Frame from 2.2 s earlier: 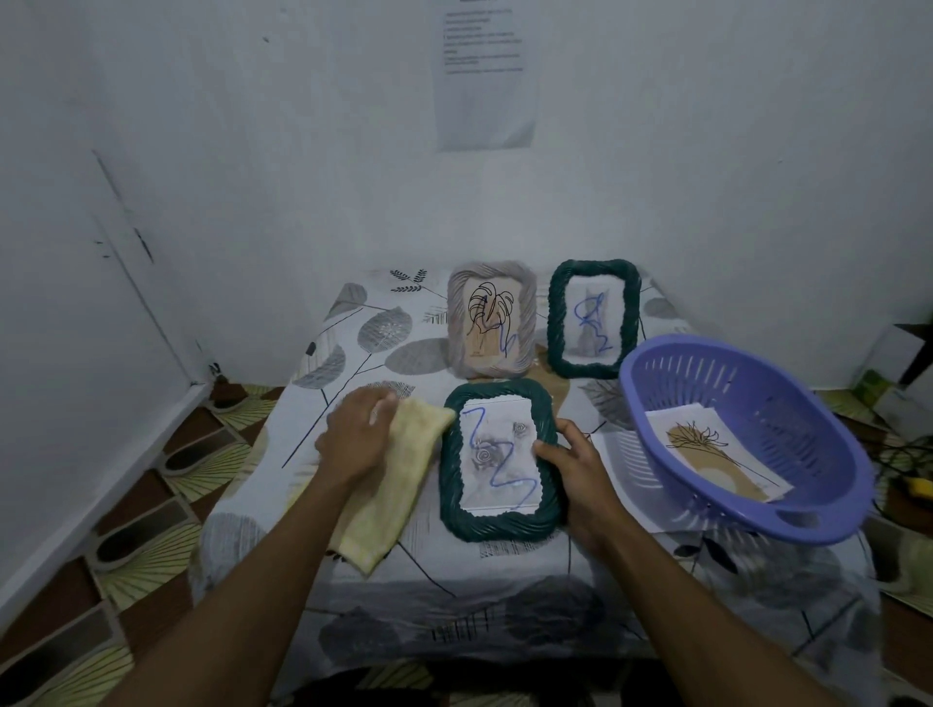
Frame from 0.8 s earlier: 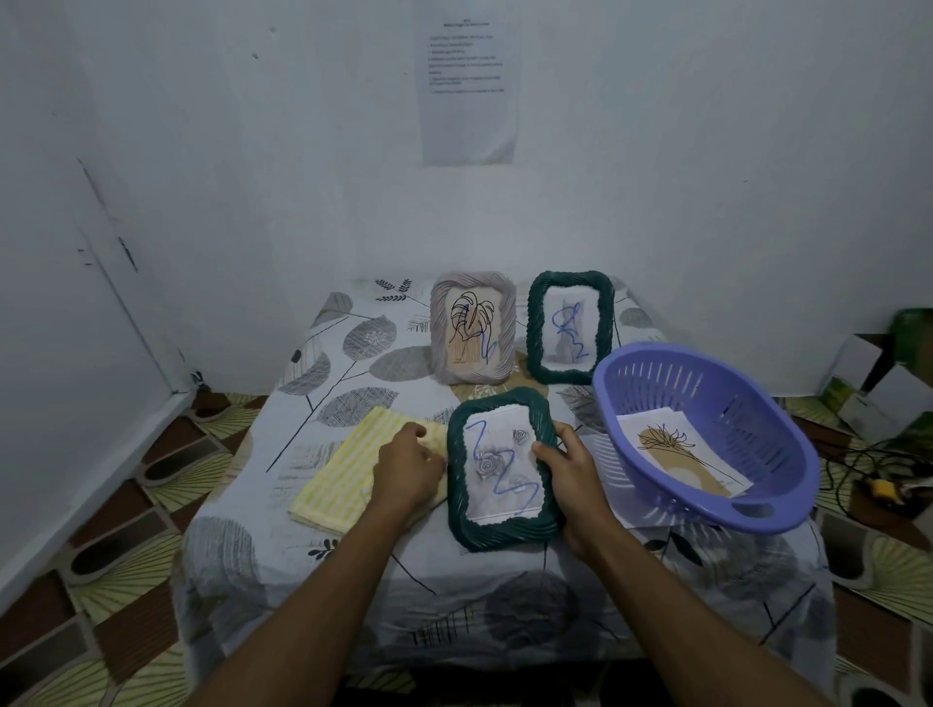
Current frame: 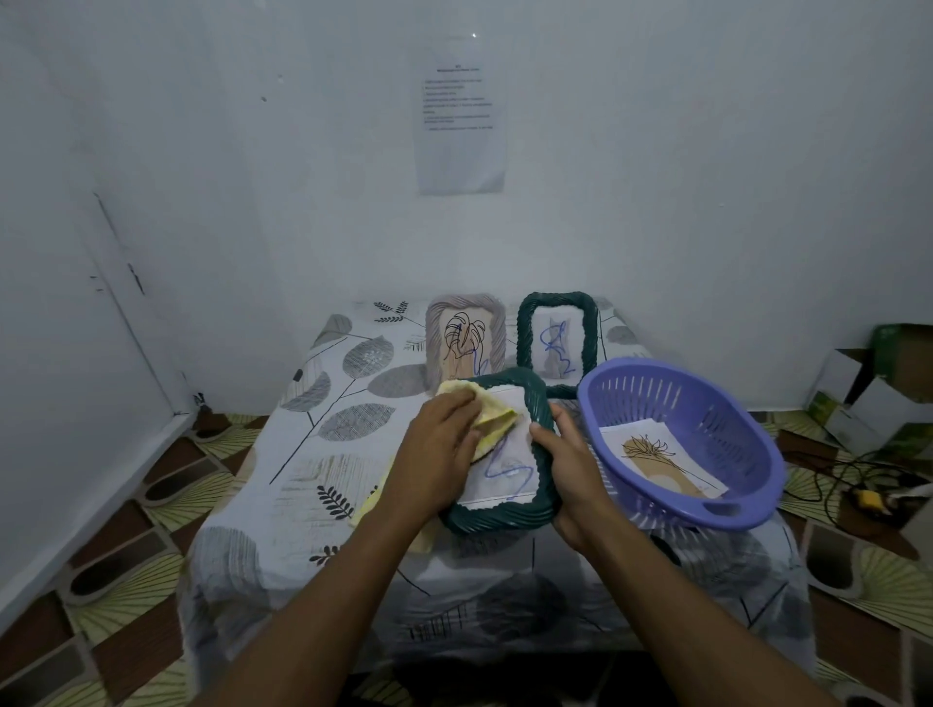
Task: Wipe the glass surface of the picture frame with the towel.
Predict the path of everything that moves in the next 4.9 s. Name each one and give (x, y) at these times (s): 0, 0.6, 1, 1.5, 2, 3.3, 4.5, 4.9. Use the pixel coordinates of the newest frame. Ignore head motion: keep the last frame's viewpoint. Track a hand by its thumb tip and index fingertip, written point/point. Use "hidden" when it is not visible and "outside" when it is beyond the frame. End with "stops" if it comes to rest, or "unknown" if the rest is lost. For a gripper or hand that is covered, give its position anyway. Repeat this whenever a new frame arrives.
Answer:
yellow striped towel: (445, 445) (449, 444) (433, 458) (444, 460) (446, 467) (443, 454) (463, 448) (416, 512)
left hand: (475, 429)/(474, 407) (476, 445)/(482, 418) (476, 488)/(502, 451) (480, 499)/(514, 460) (486, 489)/(516, 459) (476, 495)/(519, 471) (497, 476)/(512, 456) (426, 457)/(431, 444)
right hand: (528, 424)/(522, 401) (527, 431)/(521, 405) (534, 436)/(527, 410) (535, 434)/(528, 407) (532, 445)/(523, 418) (536, 429)/(526, 405) (532, 420)/(523, 395) (530, 424)/(525, 398)

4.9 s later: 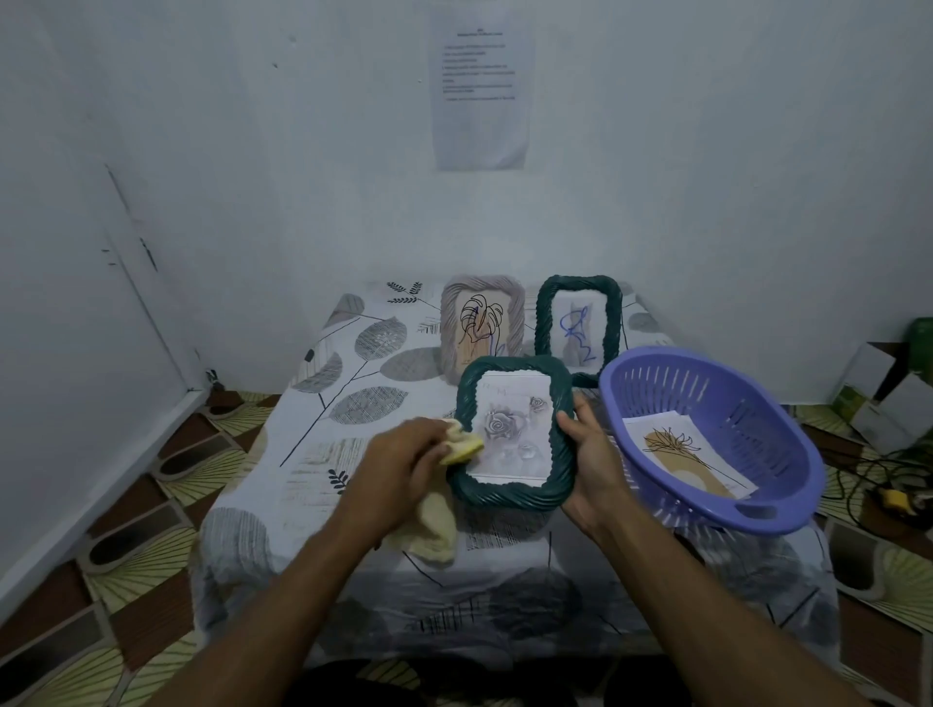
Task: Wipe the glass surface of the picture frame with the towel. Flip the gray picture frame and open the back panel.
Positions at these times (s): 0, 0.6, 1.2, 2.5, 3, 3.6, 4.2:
green picture frame with rose drawing: (513, 433) (493, 426) (467, 423) (381, 337) stops
yellow striped towel: (432, 503) (307, 467) (312, 477) stops
gray picture frame: (481, 327) (481, 327) (481, 327) (481, 327) (481, 327) (484, 328) (489, 391)
left hand: (443, 445)/(448, 432) (359, 466)/(361, 470) (416, 401)/(437, 397) (345, 327)/(361, 332) (448, 376)/(450, 364) (456, 353)/(450, 338) (483, 398)/(487, 400)
right hand: (552, 415)/(547, 387) (532, 409)/(525, 382) (508, 403)/(497, 383) (411, 350)/(405, 340) (519, 374)/(514, 362) (519, 354)/(526, 333) (486, 357)/(483, 365)

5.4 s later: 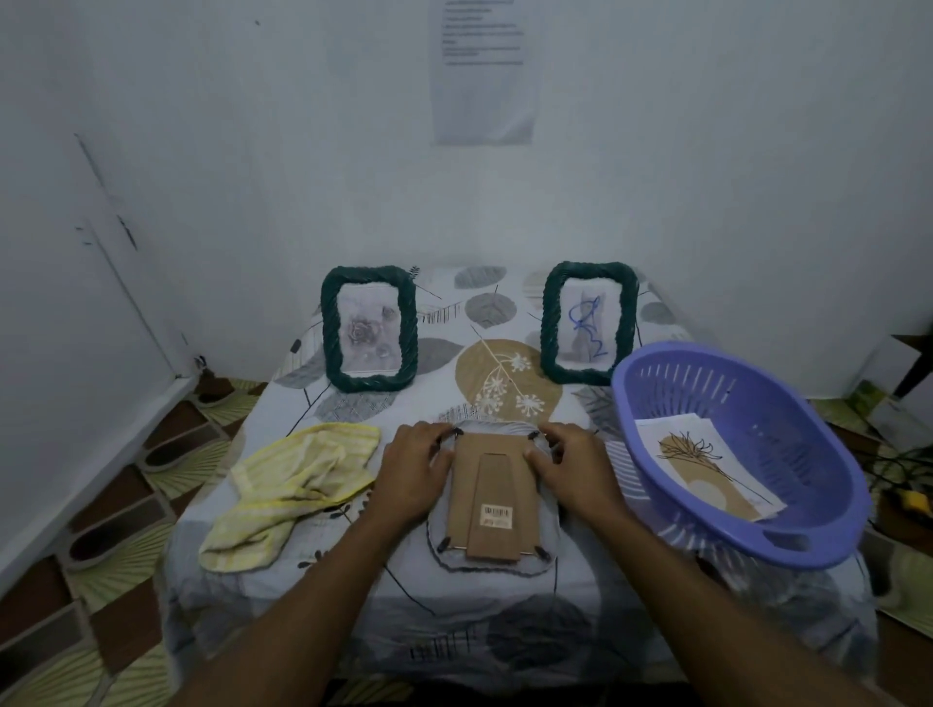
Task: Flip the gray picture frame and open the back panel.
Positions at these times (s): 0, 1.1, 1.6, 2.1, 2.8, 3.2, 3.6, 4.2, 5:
gray picture frame: (493, 499) (488, 505) (488, 504) (469, 497) stops
brown cardboard back panel: (493, 494) (488, 501) (488, 499) (469, 494) (472, 499) (470, 498) (461, 497) (461, 498) (464, 485)
left hand: (450, 443)/(455, 428) (457, 429)/(458, 432) (454, 431)/(454, 434) (434, 427)/(435, 427) (509, 436)/(502, 433) (496, 425)/(498, 427) (432, 503)/(428, 494) (431, 571)/(415, 555) (510, 576)/(512, 535)
right hand: (528, 447)/(538, 419) (518, 460)/(522, 447) (550, 459)/(547, 454) (538, 469)/(530, 473) (553, 465)/(549, 453) (554, 465)/(549, 454) (547, 470)/(540, 469) (542, 489)/(535, 470) (543, 489)/(537, 476)

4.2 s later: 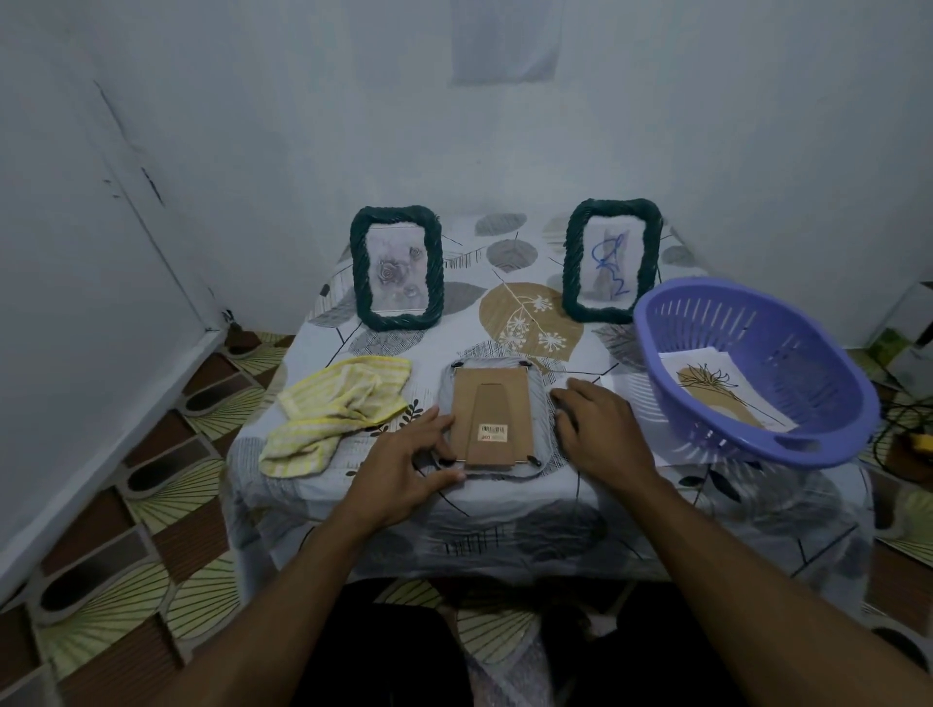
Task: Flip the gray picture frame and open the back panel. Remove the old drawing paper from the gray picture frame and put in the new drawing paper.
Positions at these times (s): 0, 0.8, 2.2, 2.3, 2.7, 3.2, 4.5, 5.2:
gray picture frame: (494, 417) (497, 417) (496, 415) (498, 416) (527, 412) (528, 413) (533, 412) (538, 414)
brown cardboard back panel: (491, 415) (493, 407) (495, 415) (495, 415) (525, 412) (526, 410) (442, 391) (418, 397)
left hand: (467, 475)/(450, 465) (537, 481)/(538, 449) (466, 396)/(459, 388) (465, 397)/(460, 393) (540, 411)/(497, 408) (550, 421)/(494, 398) (457, 398)/(417, 383) (521, 421)/(506, 393)
right hand: (565, 411)/(559, 396) (566, 412)/(560, 402) (561, 394)/(555, 394) (549, 391)/(546, 386) (570, 392)/(556, 388) (590, 402)/(563, 389) (581, 398)/(562, 388) (582, 396)/(563, 392)

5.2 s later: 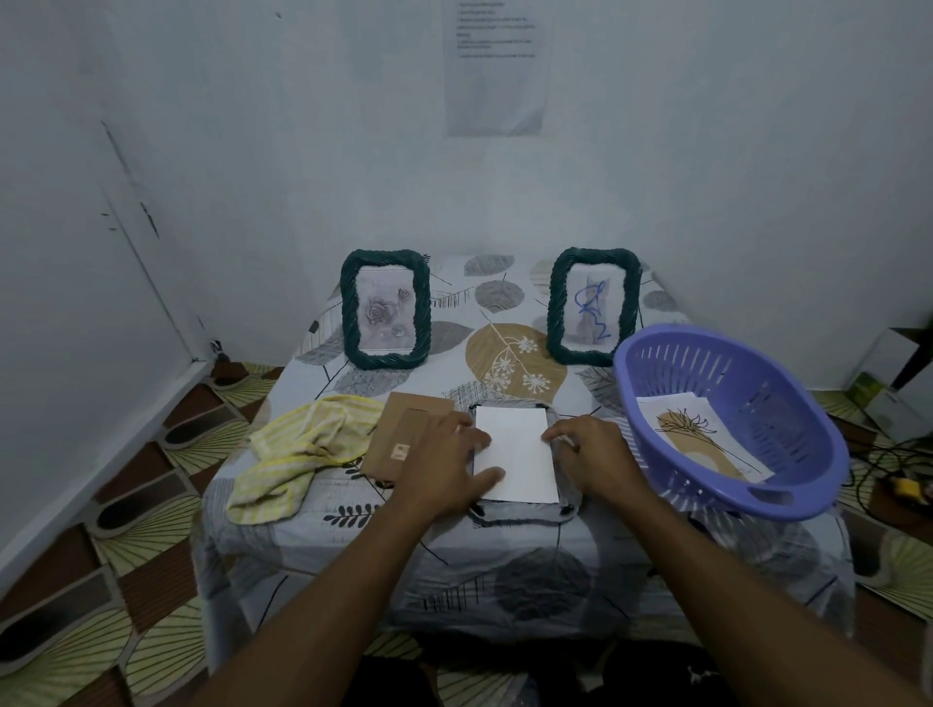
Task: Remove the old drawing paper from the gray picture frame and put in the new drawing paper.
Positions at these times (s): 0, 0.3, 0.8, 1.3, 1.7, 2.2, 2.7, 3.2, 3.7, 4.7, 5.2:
paper with palm leaf drawing: (515, 453) (513, 455) (492, 454) (496, 420) (571, 431) (645, 458) (631, 474) stops
paper with tan flower drawing: (700, 440) (700, 440) (700, 440) (700, 440) (700, 440) (700, 440) (700, 440) (703, 434) (676, 421) (508, 407) (499, 411)
purple plastic basket: (729, 421) (729, 421) (729, 421) (729, 421) (729, 412) (753, 413) (722, 419) stops
left hand: (501, 467)/(487, 437) (500, 469)/(469, 436) (468, 450)/(457, 445) (464, 411)/(464, 410) (534, 426)/(542, 411) (616, 451)/(611, 448) (563, 408)/(574, 409) (633, 405)/(620, 388) (637, 402)/(624, 385) (477, 379)/(472, 368) (490, 382)/(489, 376)
right hand: (563, 441)/(544, 436) (553, 443)/(547, 434) (530, 446)/(532, 437) (543, 428)/(537, 412) (645, 438)/(653, 419) (677, 411)/(683, 414) (631, 429)/(643, 428) (690, 426)/(697, 417) (682, 438)/(696, 437) (547, 404)/(554, 391) (523, 380)/(506, 394)

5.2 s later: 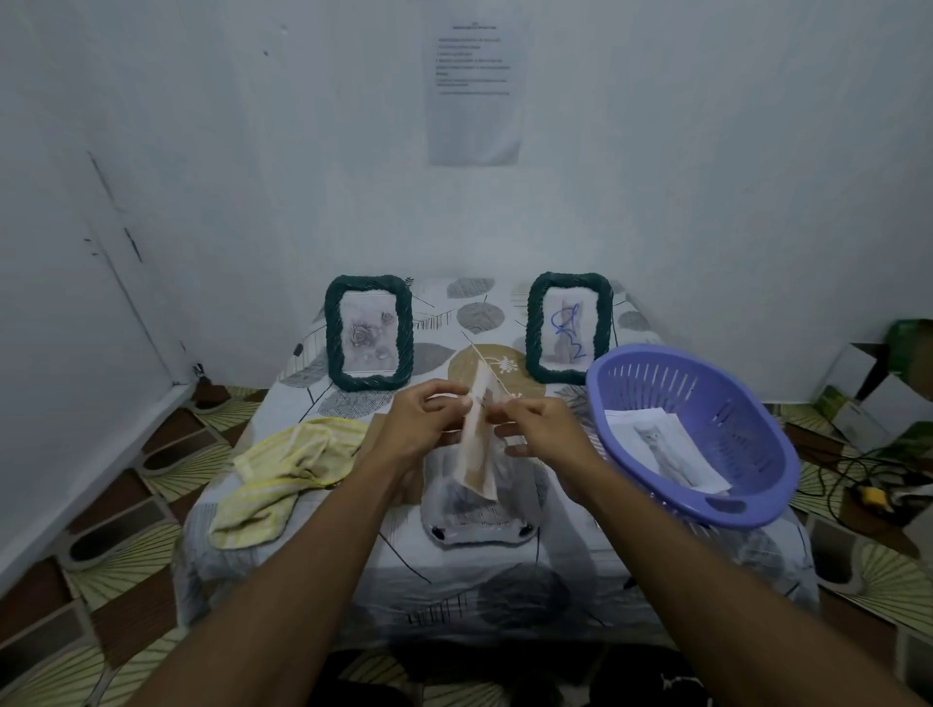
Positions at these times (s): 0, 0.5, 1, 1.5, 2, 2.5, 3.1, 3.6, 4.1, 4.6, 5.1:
paper with tan flower drawing: (478, 430) (491, 425) (478, 478) stops
left hand: (471, 402)/(469, 396) (453, 415)/(446, 400) (451, 455)/(448, 444) (451, 469)/(444, 456) (453, 469)/(446, 453) (454, 468)/(448, 451) (454, 469)/(449, 452) (454, 469)/(449, 454) (458, 471)/(451, 455) stops
right hand: (502, 400)/(486, 413) (517, 415)/(509, 405) (502, 472)/(501, 451) (510, 470)/(498, 454) (503, 472)/(501, 451) (506, 472)/(506, 451) (514, 471)/(513, 454) (521, 470)/(515, 460) (512, 466)/(512, 452) (516, 467)/(516, 452) (514, 463)/(518, 443)

